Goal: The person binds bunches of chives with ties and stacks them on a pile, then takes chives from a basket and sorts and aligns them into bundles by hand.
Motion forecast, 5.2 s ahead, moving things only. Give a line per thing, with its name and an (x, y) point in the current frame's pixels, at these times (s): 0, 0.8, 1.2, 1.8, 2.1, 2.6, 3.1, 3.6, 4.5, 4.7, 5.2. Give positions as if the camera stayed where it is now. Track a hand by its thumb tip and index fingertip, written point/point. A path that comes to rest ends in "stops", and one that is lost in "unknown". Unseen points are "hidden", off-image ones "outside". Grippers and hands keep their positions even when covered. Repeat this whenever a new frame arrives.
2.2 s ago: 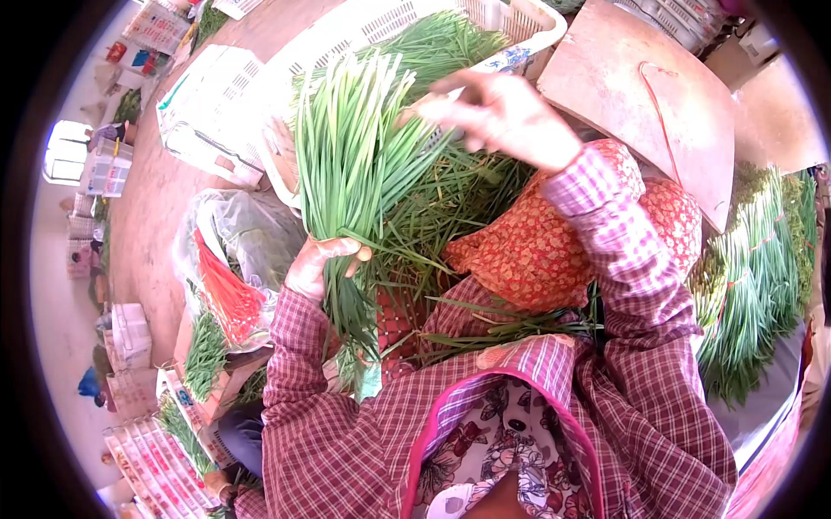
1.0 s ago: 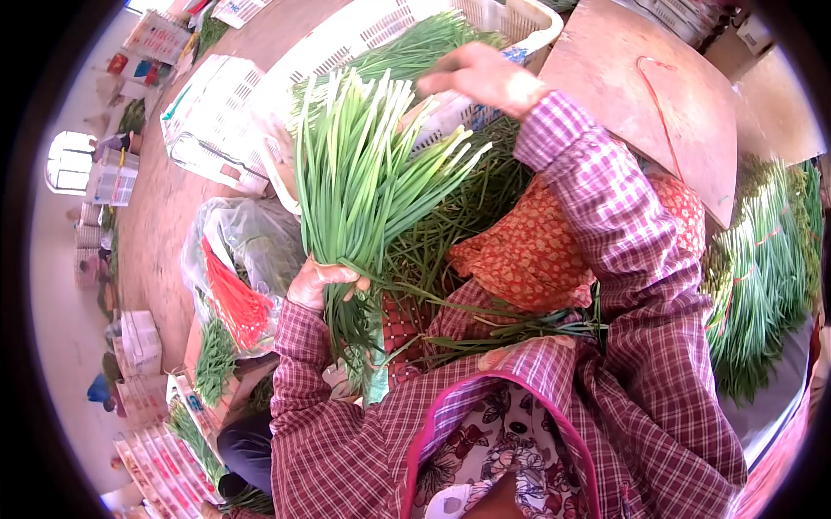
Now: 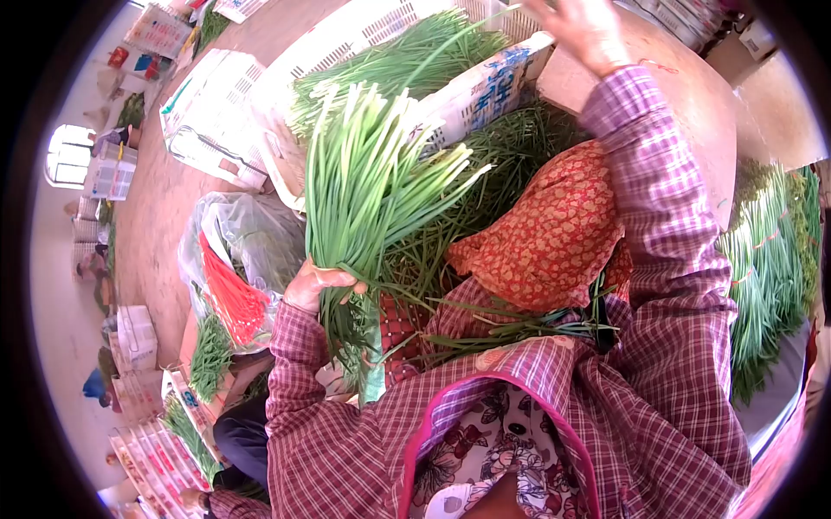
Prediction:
bunch of green chives: (360, 210) (341, 213) (329, 218) (308, 215) (309, 214) (333, 188) (462, 178) (412, 232) (424, 248) (434, 248) (431, 253)
left hand: (349, 277)/(359, 254) (337, 276)/(352, 265) (327, 284)/(345, 282) (316, 285)/(341, 245) (317, 280)/(341, 251) (344, 249)/(365, 240) (508, 280)/(542, 234) (280, 209)/(330, 122) (340, 179)/(384, 111) (359, 173)/(391, 130) (364, 167)/(382, 122)
right hand: (534, 2)/(546, 3) (430, 133)/(420, 115) (451, 115)/(443, 86) (420, 102)/(417, 81) (374, 175)/(376, 160) (416, 187)/(415, 142) (471, 105)/(426, 120) (398, 229)/(374, 206) (385, 150)/(388, 121) (392, 141)/(390, 125) (399, 145)/(395, 124)

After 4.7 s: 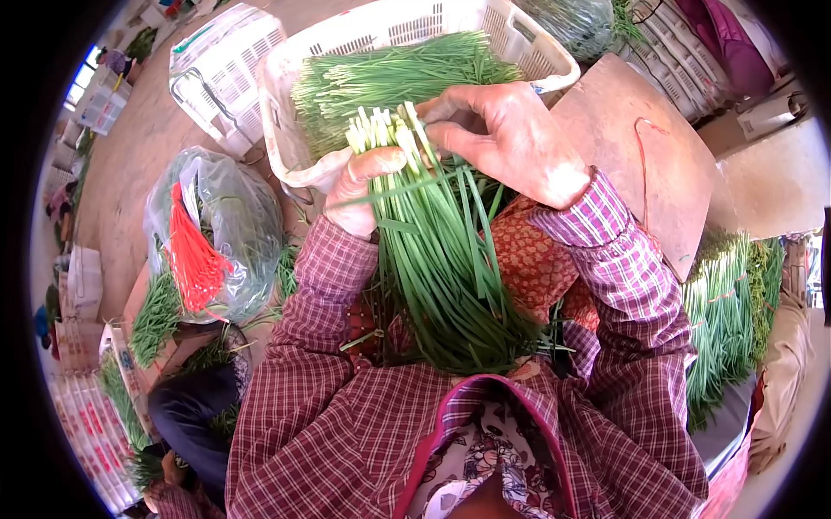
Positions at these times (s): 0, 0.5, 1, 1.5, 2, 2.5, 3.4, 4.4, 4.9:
bunch of green chives: (439, 244) (440, 247) (423, 253) (351, 142) (322, 110) (341, 113) (490, 217) (504, 234) (497, 230)
left hand: (392, 156)/(423, 128) (405, 151)/(421, 117) (396, 146)/(420, 113) (266, 20)/outside (214, 14)/outside (277, 2)/outside (590, 297)/(598, 289) (579, 328)/(578, 322) (572, 346)/(578, 334)
right hand: (437, 136)/(436, 121) (435, 142)/(439, 122) (504, 86)/(511, 73) (398, 172)/(409, 155) (400, 92)/(420, 76) (395, 82)/(411, 71) (590, 122)/(586, 110) (620, 82)/(601, 88) (523, 236)/(522, 218)

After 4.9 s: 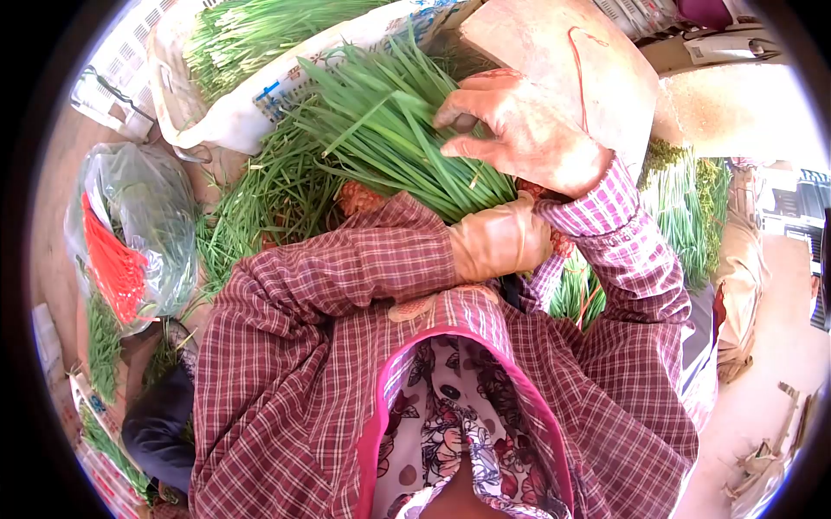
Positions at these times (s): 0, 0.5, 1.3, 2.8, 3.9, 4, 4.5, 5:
bunch of green chives: (418, 145) (421, 144) (417, 134) (421, 146) (414, 139) (422, 140) (435, 153) (432, 151)
left hand: (523, 265)/(528, 251) (522, 248)/(524, 239) (511, 232)/(507, 227) (506, 234)/(503, 232) (514, 250)/(518, 249) (510, 255)/(512, 254) (506, 245)/(504, 244) (515, 242)/(511, 240)
right hand: (451, 143)/(447, 123) (469, 107)/(474, 98) (403, 11)/(398, 4) (357, 114)/(354, 99) (365, 63)/(374, 59) (361, 14)/(372, 12) (371, 137)/(356, 135) (386, 149)/(379, 137)

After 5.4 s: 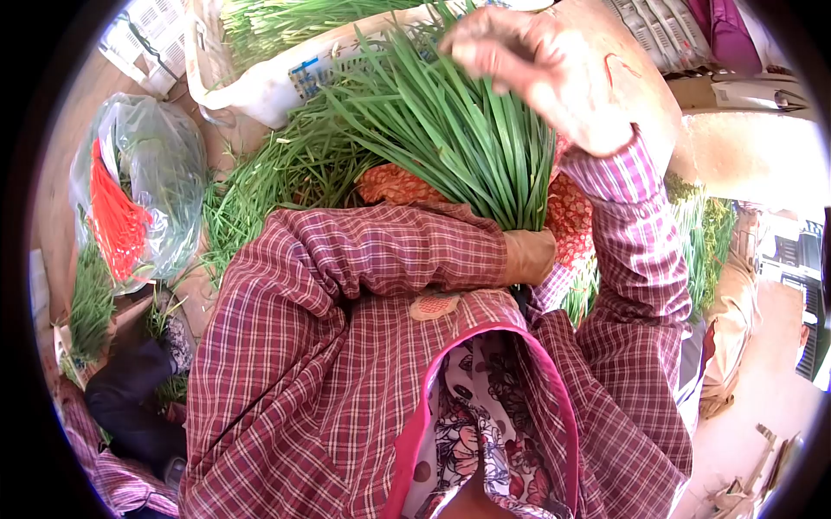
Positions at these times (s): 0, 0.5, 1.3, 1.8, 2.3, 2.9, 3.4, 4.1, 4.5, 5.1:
bunch of green chives: (470, 145) (452, 125) (456, 40) (260, 29) (267, 12) (269, 35) (261, 38) (280, 11) (281, 7) outside
left hand: (515, 262)/(514, 260) (534, 261)/(545, 254) outside unknown
right hand: (455, 63)/(448, 59) (457, 166)/(472, 153) outside (539, 47)/(531, 34) (367, 97)/(384, 86) (509, 32)/(503, 29) (458, 7)/(456, 4) outside (436, 45)/(455, 37) unknown

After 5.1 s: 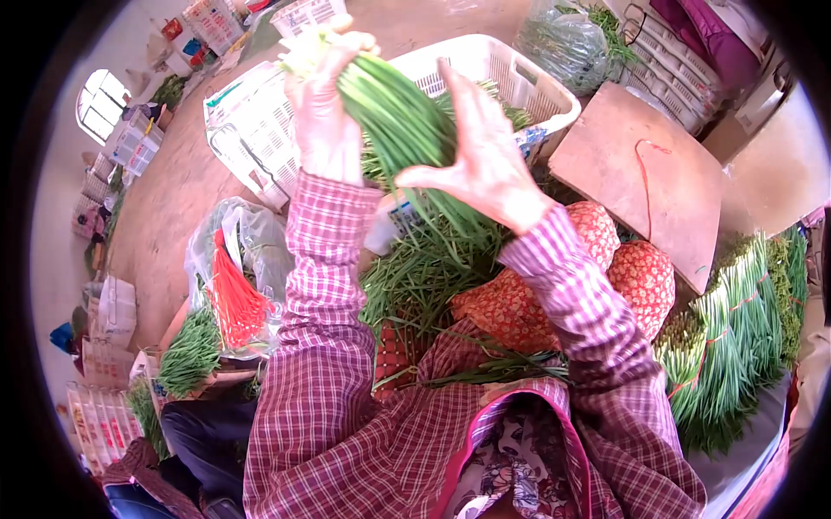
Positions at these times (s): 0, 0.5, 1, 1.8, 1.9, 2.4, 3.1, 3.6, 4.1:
bunch of green chives: (400, 130) (468, 149) (464, 227) (417, 170) (415, 171) (399, 169) (403, 171) (405, 170) (394, 186)
left hand: (351, 43)/(337, 27) (340, 42)/(391, 32) (404, 122)/(448, 81) (363, 41)/(373, 13) (355, 40)/(364, 14) (337, 41)/(345, 20) (340, 47)/(348, 22) (407, 75)/(414, 45) (398, 107)/(405, 77)
right hand: (401, 184)/(453, 66) (448, 149)/(431, 137) (473, 207)/(430, 217) (414, 95)/(429, 81) (435, 78)/(439, 71) (421, 132)/(423, 108) (415, 133)/(432, 112) (502, 59)/(511, 47) (586, 69)/(584, 43)

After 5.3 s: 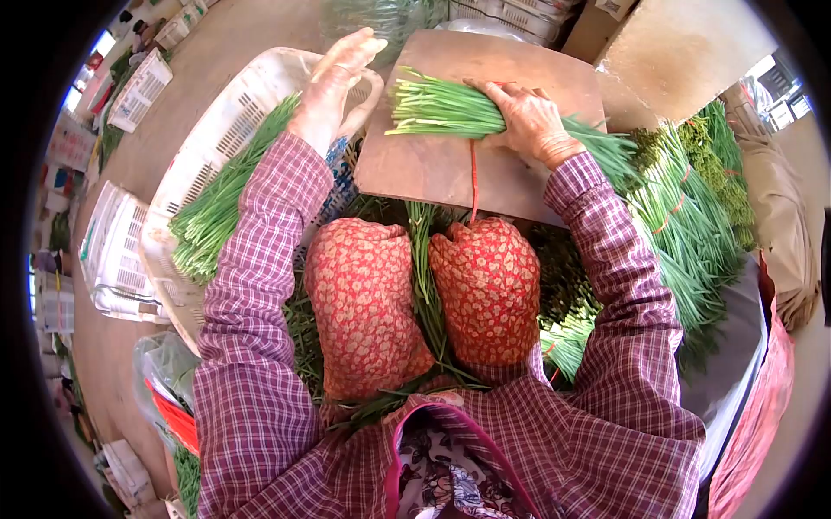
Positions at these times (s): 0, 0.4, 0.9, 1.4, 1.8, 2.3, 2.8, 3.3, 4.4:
bunch of green chives: (506, 119) (493, 127) (490, 136) stops
left hand: (360, 43)/(370, 34) (386, 88)/(388, 73) (407, 81)/(409, 69) (414, 78)/(410, 70) (415, 68)/(419, 57) (355, 151)/(361, 146) (389, 111)/(386, 108) (372, 112)/(363, 114) (413, 137)/(409, 124)
right hand: (490, 138)/(474, 81) (467, 131)/(479, 80) (459, 135)/(456, 103) (461, 122)/(462, 89) (444, 84)/(448, 75) (429, 98)/(437, 82) (437, 99)/(448, 93) (439, 100)/(450, 93) (439, 126)/(443, 100)

